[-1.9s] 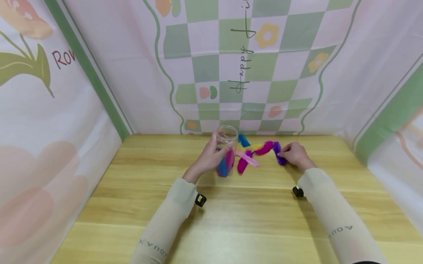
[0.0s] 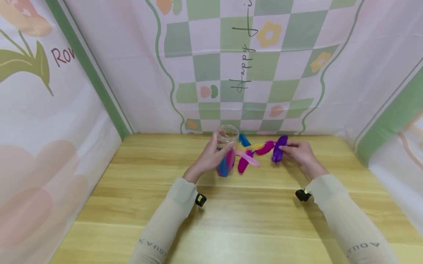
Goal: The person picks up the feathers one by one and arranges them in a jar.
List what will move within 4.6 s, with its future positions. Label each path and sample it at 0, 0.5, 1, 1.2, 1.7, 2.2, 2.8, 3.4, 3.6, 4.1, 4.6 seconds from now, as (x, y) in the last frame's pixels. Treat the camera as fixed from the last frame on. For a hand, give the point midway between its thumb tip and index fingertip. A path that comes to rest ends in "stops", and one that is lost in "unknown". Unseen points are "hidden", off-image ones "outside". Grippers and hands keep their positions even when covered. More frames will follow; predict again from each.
purple feather: (280, 148) (276, 147) (274, 145) (273, 145) (271, 143) (270, 143) (268, 141) (266, 139) (266, 138) (264, 136) (263, 134)
right hand: (289, 146) (287, 145) (285, 143) (284, 143) (283, 142) (281, 140) (279, 140) (277, 138) (276, 137) (275, 135) (274, 132)

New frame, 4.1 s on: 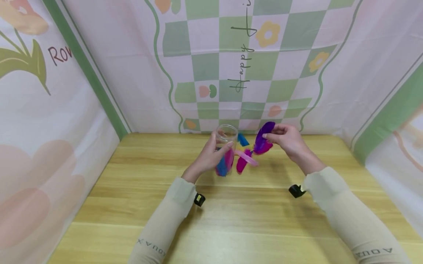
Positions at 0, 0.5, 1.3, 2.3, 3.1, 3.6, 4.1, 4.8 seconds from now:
purple feather: (263, 136) (262, 133) (259, 132) (257, 127) (256, 123) (254, 119) (251, 117) (248, 117)
right hand: (273, 134) (273, 131) (270, 129) (266, 123) (266, 120) (265, 117) (262, 114) (260, 115)

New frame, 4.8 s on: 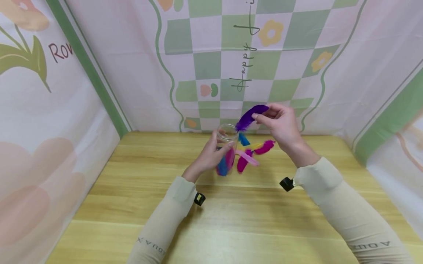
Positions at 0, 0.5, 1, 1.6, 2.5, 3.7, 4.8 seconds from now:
purple feather: (250, 117) (246, 121) (244, 123) (241, 125) (237, 128) (225, 161) (225, 161)
right hand: (262, 114) (259, 119) (257, 121) (254, 124) (249, 126) (243, 127) (253, 131)

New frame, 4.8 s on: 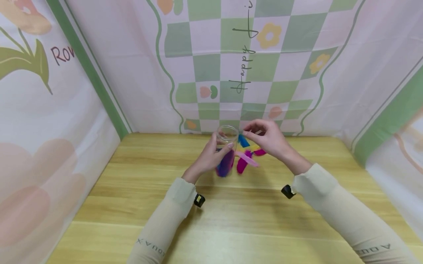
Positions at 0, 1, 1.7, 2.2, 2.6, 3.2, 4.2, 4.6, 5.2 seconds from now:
right hand: (252, 132) (264, 134) (269, 136) (271, 142) (272, 144) (278, 142) (279, 143) (276, 145) (274, 147)

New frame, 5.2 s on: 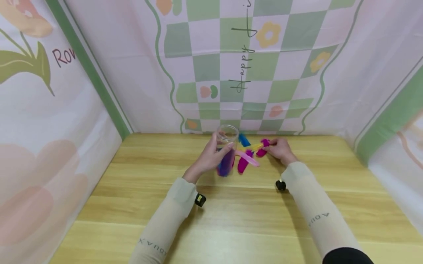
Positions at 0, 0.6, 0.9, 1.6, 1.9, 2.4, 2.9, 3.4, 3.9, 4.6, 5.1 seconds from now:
magenta feather: (264, 148) (263, 149) (266, 148) (275, 147) (274, 149) (272, 152) (270, 150) (267, 146) (266, 144) (262, 142) (260, 139)
right hand: (275, 146) (278, 147) (280, 145) (287, 141) (285, 143) (283, 146) (279, 145) (278, 144) (277, 141) (274, 138) (273, 135)

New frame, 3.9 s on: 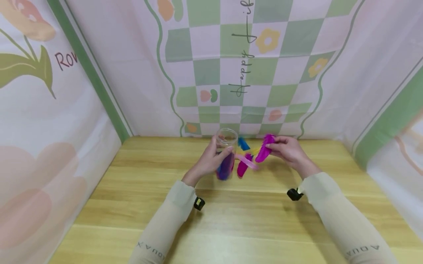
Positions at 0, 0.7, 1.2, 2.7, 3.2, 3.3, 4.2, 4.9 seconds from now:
magenta feather: (266, 148) (262, 146) (260, 143) (257, 127) (252, 123) (252, 123) (241, 122) (238, 128)
right hand: (276, 145) (273, 142) (272, 139) (265, 123) (261, 119) (260, 118) (251, 116) (248, 124)

